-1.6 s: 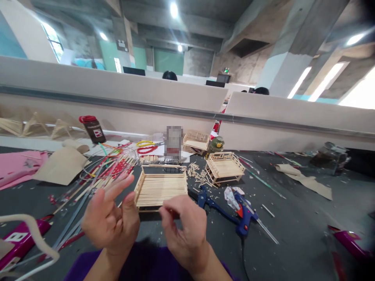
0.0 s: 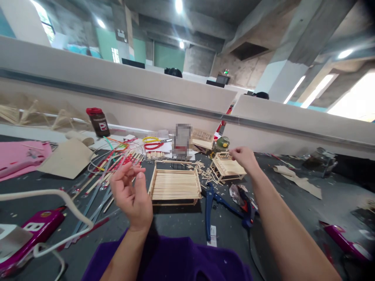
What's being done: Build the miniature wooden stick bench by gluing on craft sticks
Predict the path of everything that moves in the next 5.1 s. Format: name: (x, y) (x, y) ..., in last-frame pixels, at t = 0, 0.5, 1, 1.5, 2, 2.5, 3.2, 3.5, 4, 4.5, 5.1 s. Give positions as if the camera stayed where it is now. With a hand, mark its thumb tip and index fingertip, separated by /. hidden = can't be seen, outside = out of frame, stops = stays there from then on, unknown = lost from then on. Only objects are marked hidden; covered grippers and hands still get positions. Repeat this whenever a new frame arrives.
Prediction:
small wooden bench with lattice back: (227, 167) (224, 167) (228, 165) (233, 162) (216, 158) (207, 163) (211, 164) (210, 164) (210, 165) (214, 165) (214, 165)
left hand: (144, 173)/(133, 165) (150, 173)/(139, 164) (152, 172)/(144, 164) (158, 173)/(152, 164) (160, 173)/(156, 165) (163, 174)/(160, 166) (161, 173)/(159, 167) (161, 172)/(159, 167) (162, 172)/(161, 167) (147, 166)/(143, 162) (151, 169)/(149, 169)
right hand: (229, 152)/(230, 158) (221, 151)/(222, 152) unknown

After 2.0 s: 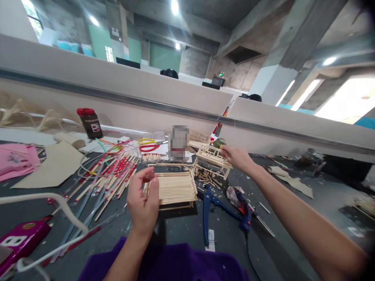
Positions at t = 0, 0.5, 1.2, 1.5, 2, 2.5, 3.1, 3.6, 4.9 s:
small wooden bench with lattice back: (213, 160) (204, 166) (208, 167) (207, 167) (208, 167) (212, 168) stops
left hand: (157, 178)/(153, 169) (160, 179)/(157, 171) (157, 177)/(156, 171) (158, 177)/(156, 171) (159, 177)/(157, 171) (143, 170)/(139, 166) (147, 173)/(145, 173) (149, 179)/(146, 180) (148, 180)/(145, 178)
right hand: (223, 152)/(222, 156) (214, 162)/(211, 161) (227, 166)/(221, 161) (225, 171)/(220, 163) (225, 170)/(220, 166) (227, 175)/(221, 173) (205, 183)/(200, 188) (201, 185)/(196, 190) (204, 186)/(204, 176)

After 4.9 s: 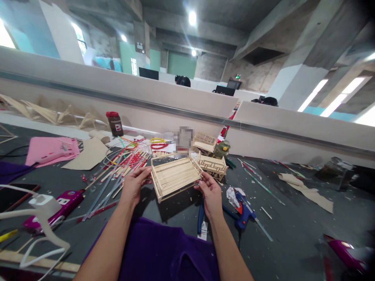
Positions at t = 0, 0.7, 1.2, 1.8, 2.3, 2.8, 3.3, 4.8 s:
large unfinished wooden stick bench: (176, 176) (176, 185) (173, 185) (167, 173) (168, 172) stops
left hand: (153, 170)/(151, 169) (149, 183)/(162, 172) (163, 179)/(166, 176) (161, 177)/(160, 169) (170, 178)/(165, 168) (177, 184)/(174, 175) (184, 193)/(180, 197) unknown
right hand: (200, 180)/(202, 172) (201, 180)/(203, 173) (197, 182)/(200, 171) (200, 180)/(201, 175) (189, 185)/(191, 182) (194, 185)/(196, 180) (195, 185)/(202, 171) (192, 267)/(188, 250)

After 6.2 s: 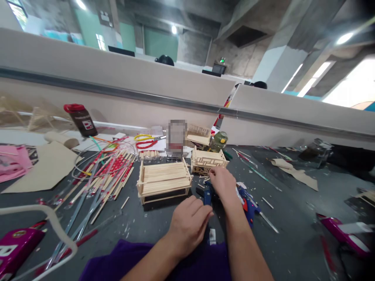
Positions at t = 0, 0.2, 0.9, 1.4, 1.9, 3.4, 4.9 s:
short wooden stick piece: hidden hidden (203, 167) (190, 183) (187, 182) (192, 186) (189, 184)
left hand: (210, 212)/(214, 213) (213, 217)/(216, 219) (202, 202)/(206, 203) (189, 189)/(193, 187) (187, 184)/(187, 182) (193, 191)/(192, 189) (190, 186)/(188, 184)
right hand: (213, 172)/(211, 176) (205, 175)/(204, 179) (205, 169)/(203, 170) (194, 182)/(190, 182) (203, 176)/(198, 176) (218, 181)/(212, 181) (194, 185)/(193, 174)

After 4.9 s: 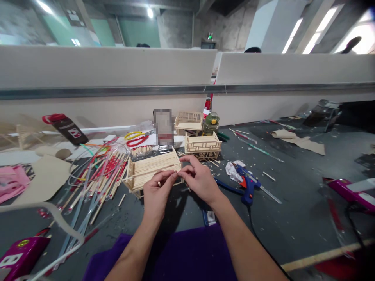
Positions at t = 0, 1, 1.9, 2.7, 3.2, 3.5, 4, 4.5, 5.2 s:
right hand: (181, 172)/(180, 161) (179, 172)/(177, 173) (179, 171)/(180, 174) (180, 171)/(182, 175) (180, 171)/(183, 175) (181, 169)/(183, 174) (179, 171)/(183, 173) (179, 177)/(171, 175) (179, 177)/(174, 176)

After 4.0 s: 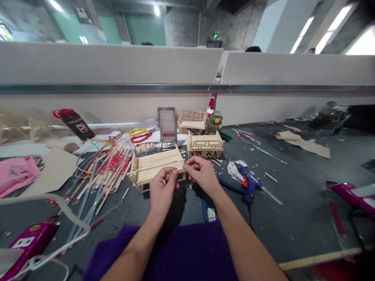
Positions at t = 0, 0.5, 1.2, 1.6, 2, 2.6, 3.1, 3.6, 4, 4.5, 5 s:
short wooden stick piece: (178, 171) (176, 170) (175, 171) (175, 171) (175, 169) (175, 170) (181, 184) (187, 197) stops
thin wooden stick piece: (182, 170) (178, 170) (178, 170) (178, 170) (181, 170) (180, 170) (173, 179) (182, 184) (183, 175) (181, 172) (179, 169)
left hand: (178, 170)/(178, 171) (177, 170)/(178, 172) (178, 170)/(177, 172) (176, 170)/(175, 171) (175, 169)/(173, 169) (175, 168)/(175, 169) (178, 182)/(182, 181) (182, 195)/(185, 198) (177, 181)/(177, 185) (176, 176)/(176, 175) (173, 172)/(173, 171)
right hand: (182, 167)/(185, 170) (181, 173)/(174, 171) (181, 173)/(176, 173) (180, 173)/(175, 173) (187, 165)/(189, 159) (182, 168)/(188, 157) (174, 181)/(176, 182) (183, 179)/(185, 182) (186, 166)/(190, 170) (185, 164)/(188, 170) (183, 168)/(187, 168)

